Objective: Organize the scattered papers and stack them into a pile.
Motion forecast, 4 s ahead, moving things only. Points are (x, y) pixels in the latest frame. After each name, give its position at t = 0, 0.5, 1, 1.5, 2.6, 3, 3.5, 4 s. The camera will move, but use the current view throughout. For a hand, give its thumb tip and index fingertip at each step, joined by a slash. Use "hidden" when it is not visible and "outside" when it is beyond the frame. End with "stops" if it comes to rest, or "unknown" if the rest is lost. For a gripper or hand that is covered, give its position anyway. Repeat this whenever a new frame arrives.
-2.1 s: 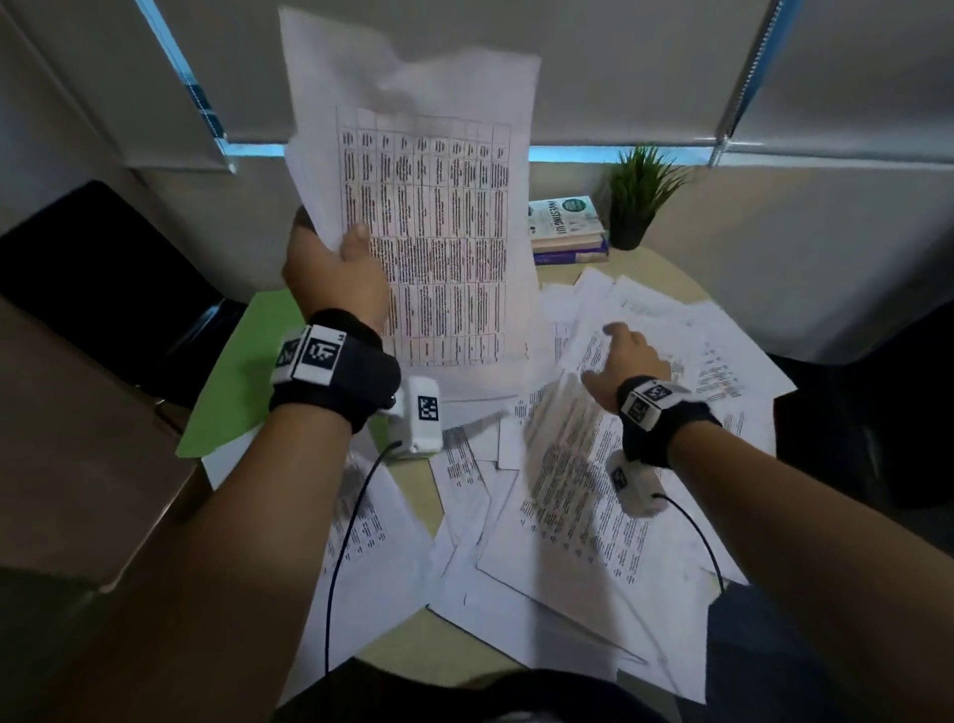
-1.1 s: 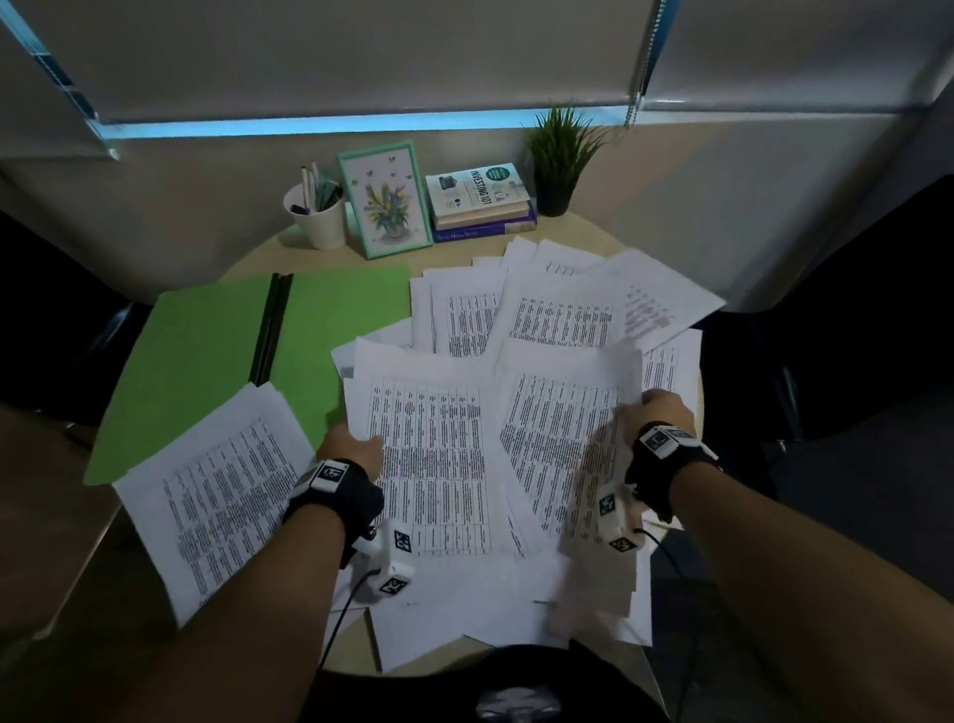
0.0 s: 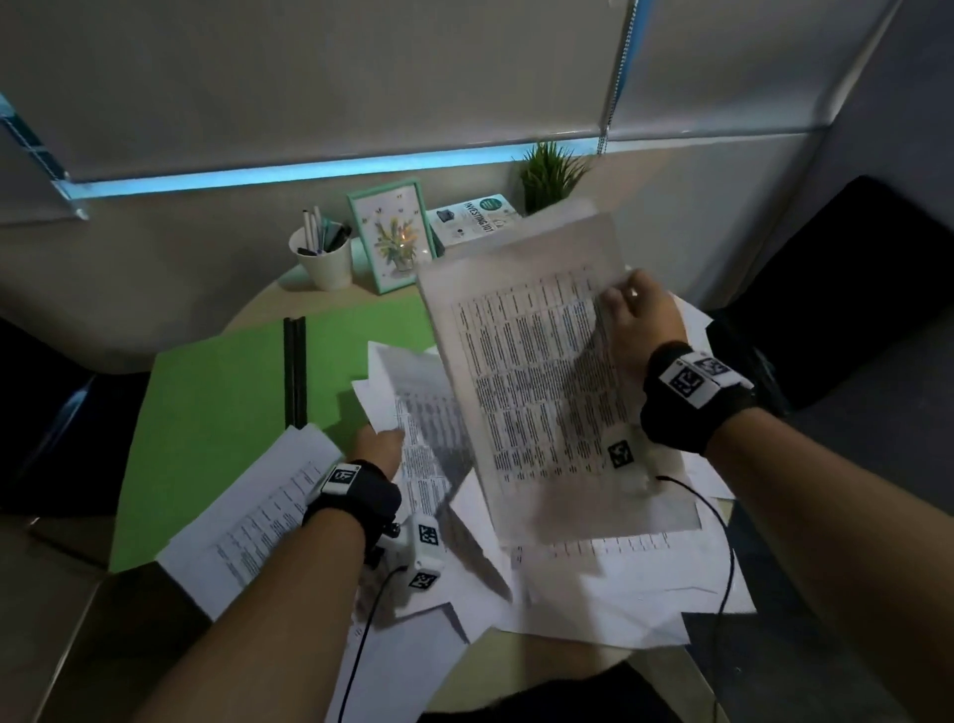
bunch of printed paper sheets: (544, 380) (517, 407) (519, 440) (499, 395) (513, 475) (470, 362) (477, 343) (480, 358)
left hand: (397, 436)/(388, 440) (392, 417)/(386, 435) (427, 363)/(419, 390) (404, 450)/(399, 472) (462, 466)/(439, 474) (419, 368)/(381, 377) (432, 365)/(402, 363) (421, 382)/(401, 370)
right hand: (609, 289)/(608, 298) (569, 308)/(569, 316) (568, 357)/(570, 365) (556, 299)/(545, 300) (545, 405)/(545, 400) (530, 371)/(529, 360) (525, 351)/(523, 332) (540, 334)/(541, 321)

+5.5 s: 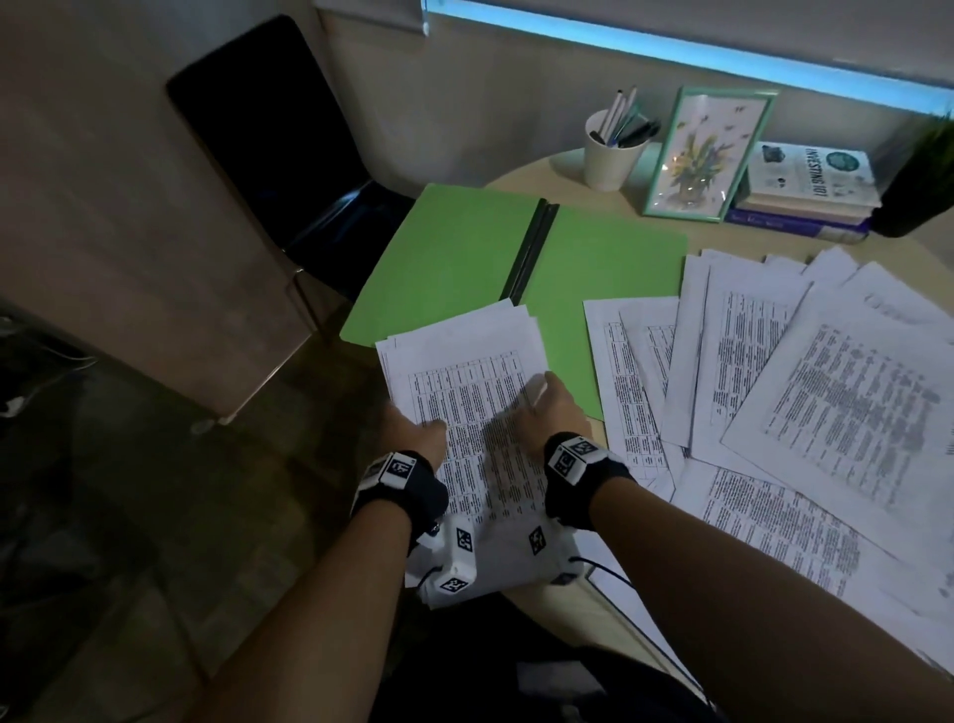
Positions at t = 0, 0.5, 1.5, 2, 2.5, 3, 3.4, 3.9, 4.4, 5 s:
bunch of printed paper sheets: (477, 440) (482, 433) (461, 423) stops
printed paper sheet: (857, 405) (857, 405) (834, 404) (808, 410) (765, 375) (711, 404) (646, 453) (591, 455) (583, 446) (539, 446)
printed paper sheet: (741, 350) (741, 350) (741, 350) (741, 350) (741, 350) (741, 350) (741, 350) (744, 357) (812, 311) (630, 442)
left hand: (438, 421)/(393, 400) (524, 384)/(481, 347) (757, 406)/(679, 363) (786, 406)/(704, 376) (714, 391)/(698, 379) (678, 418)/(674, 416) (619, 433)/(596, 420) (554, 439)/(527, 438) (551, 442)/(519, 438) (576, 406)/(545, 435)
right hand: (523, 402)/(546, 373) (600, 392)/(614, 365) (891, 487)/(951, 471) (871, 494)/(936, 449) (914, 455)/outside (812, 414)/(818, 406) (773, 426)/(776, 432) (792, 434)/(822, 426) (895, 393)/(897, 369) (748, 483)/(740, 473)

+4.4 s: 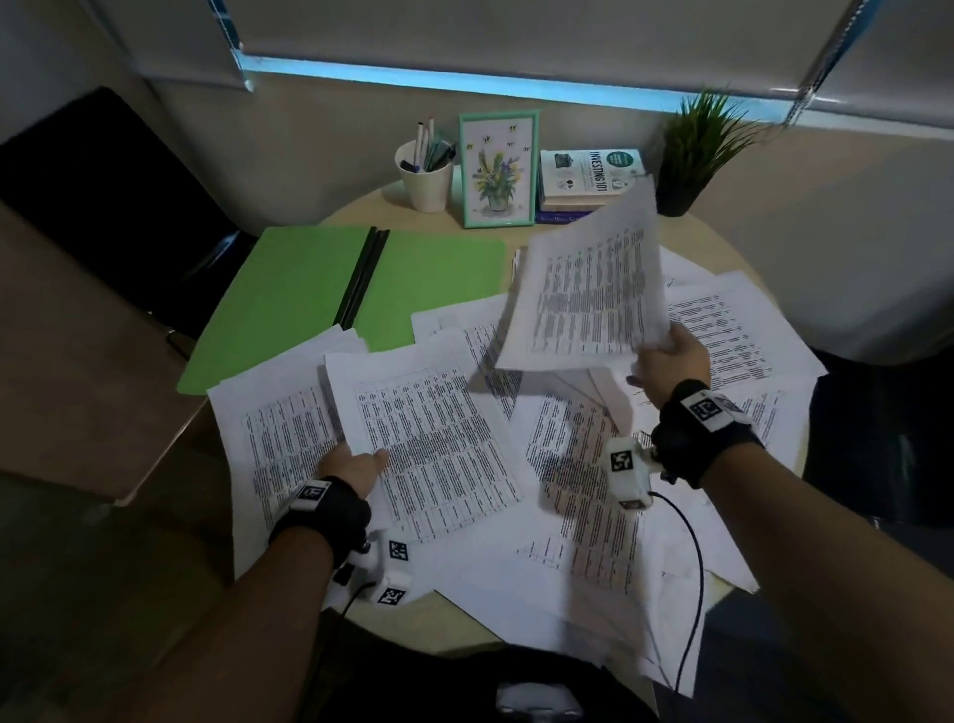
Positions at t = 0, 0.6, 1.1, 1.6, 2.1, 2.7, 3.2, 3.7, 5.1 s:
printed paper sheet: (432, 450) (384, 463) hidden hidden hidden hidden hidden hidden hidden
printed paper sheet: (589, 291) (464, 438) (421, 423) (317, 452) (322, 466) (314, 450) stops
printed paper sheet: hidden hidden hidden (554, 464) (554, 464) (554, 464) (554, 464) (581, 483) (543, 447)
left hand: (383, 452)/(361, 455) (393, 414)/(386, 447) (371, 411)/(357, 409) (250, 477)/(245, 461) (268, 461)/(262, 455) (270, 396)/(221, 386) (465, 411)/(445, 386) (538, 437)/(511, 423) (500, 386)/(492, 379)
right hand: (645, 349)/(648, 328) (547, 453)/(537, 445) (491, 424)/(514, 401) (376, 451)/(381, 442) (349, 444)/(369, 431) (381, 403)/(404, 384) (609, 426)/(636, 414) (634, 504)/(673, 474) (672, 460)/(673, 460)

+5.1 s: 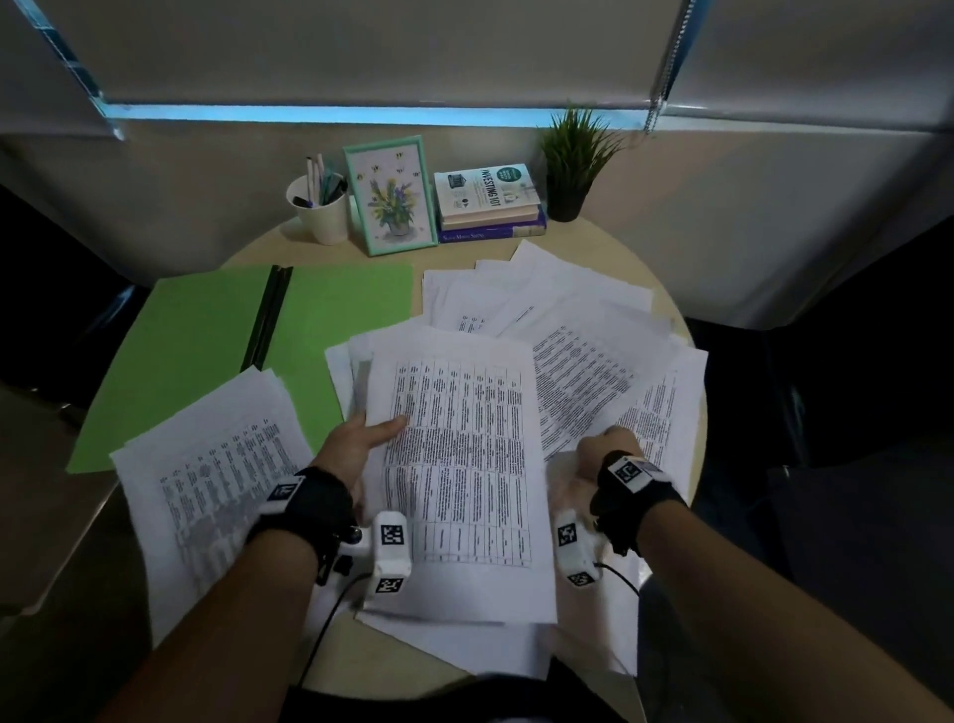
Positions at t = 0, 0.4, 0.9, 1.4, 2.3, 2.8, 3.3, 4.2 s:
printed paper sheet: (455, 465) (447, 483) (440, 465) (447, 486) (458, 482) (473, 490) (441, 461) (452, 460)
bunch of printed paper sheets: (584, 376) (557, 377) (578, 360) (547, 402) (568, 404) (534, 367) (589, 285) (560, 313)
left hand: (411, 411)/(406, 404) (407, 440)/(393, 424) (396, 435)/(382, 426) (394, 451)/(381, 445) (408, 450)/(394, 446) (427, 472)/(418, 461) (387, 461)/(376, 455) (389, 440)/(372, 427)
right hand: (590, 451)/(592, 450) (568, 434)/(589, 457) (628, 408)/(633, 386) (605, 415)/(606, 414) (630, 425)/(630, 417) (579, 415)/(585, 417) (630, 336)/(632, 320) (616, 346)/(619, 341)

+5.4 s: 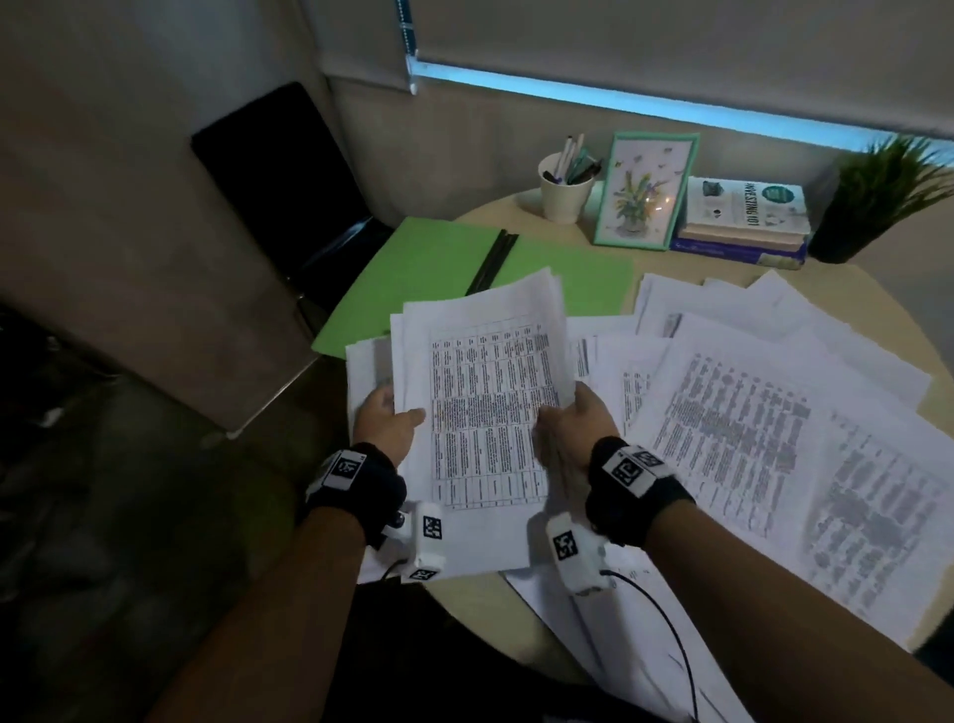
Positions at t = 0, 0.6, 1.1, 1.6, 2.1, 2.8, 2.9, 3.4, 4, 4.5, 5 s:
bunch of printed paper sheets: (489, 420) (431, 439) (424, 436) (423, 435) (414, 424) stops
bunch of printed paper sheets: (730, 440) (730, 440) (730, 440) (730, 440) (730, 440) (675, 452) (668, 454) (685, 443) (718, 430) (740, 368) (718, 345)
left hand: (421, 414)/(413, 394) (354, 432)/(364, 414) (385, 409)/(362, 394) (406, 383)/(364, 361) (552, 406)/(540, 387) (641, 438)/(585, 422) (624, 447)/(581, 423) (624, 461)/(617, 424) (647, 401)/(642, 386) (680, 379)/(661, 353) (636, 324)/(618, 306)
right hand: (550, 409)/(551, 403) (479, 426)/(483, 395) (447, 388)/(473, 379) (469, 365)/(494, 361) (720, 426)/(762, 421) (729, 537)/(782, 478) (728, 535)/(771, 477) (752, 474)/(771, 485) (760, 446)/(785, 439) (796, 401)/(815, 379) (795, 379)/(811, 358)

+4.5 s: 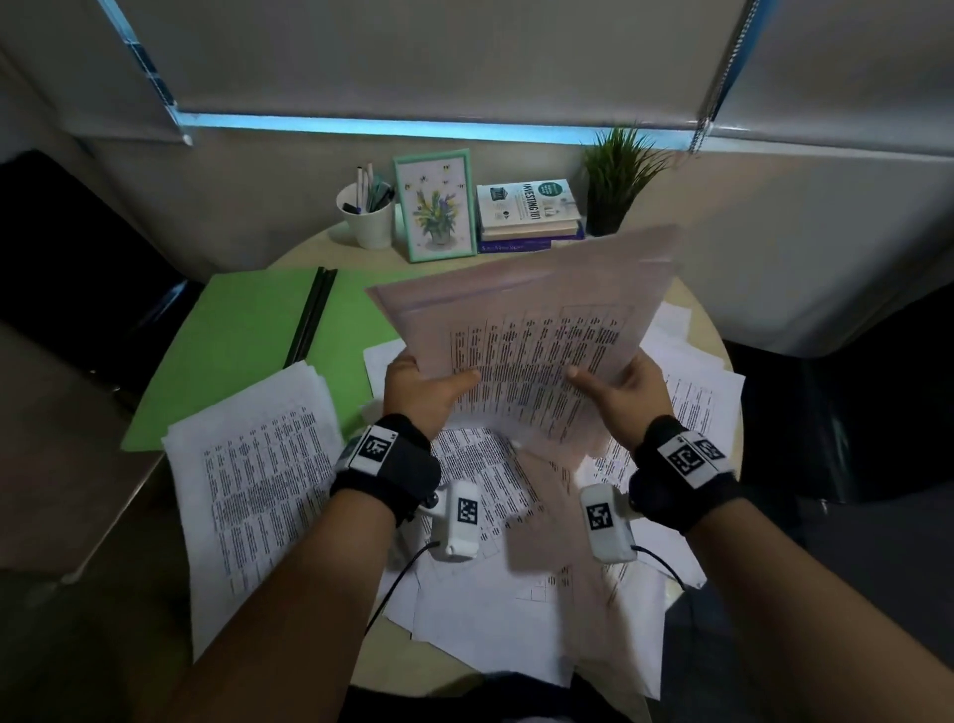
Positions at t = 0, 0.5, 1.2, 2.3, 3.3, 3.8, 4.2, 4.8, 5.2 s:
bunch of printed paper sheets: (529, 350) (506, 336) (350, 436) (265, 501) (279, 514) (271, 519) (274, 516) (248, 499) (248, 499)
printed paper sheet: hidden hidden hidden (414, 461) (414, 461) (414, 461) (414, 461) (414, 461) (431, 475)
left hand: (480, 375)/(462, 356) (429, 336)/(412, 324) (282, 454)/(274, 437) (207, 472)/(189, 477) (272, 403)/(248, 395) (271, 403)/(255, 397) (277, 406)/(260, 411) (324, 413)/(320, 392) (403, 446)/(372, 448)
right hand: (569, 368)/(581, 344) (561, 350)/(570, 329) (417, 416)/(415, 398) (292, 447)/(311, 442) (336, 661)/(324, 647) (333, 656)/(336, 641) (323, 644)/(337, 617) (423, 456)/(425, 454) (509, 489)/(521, 473)

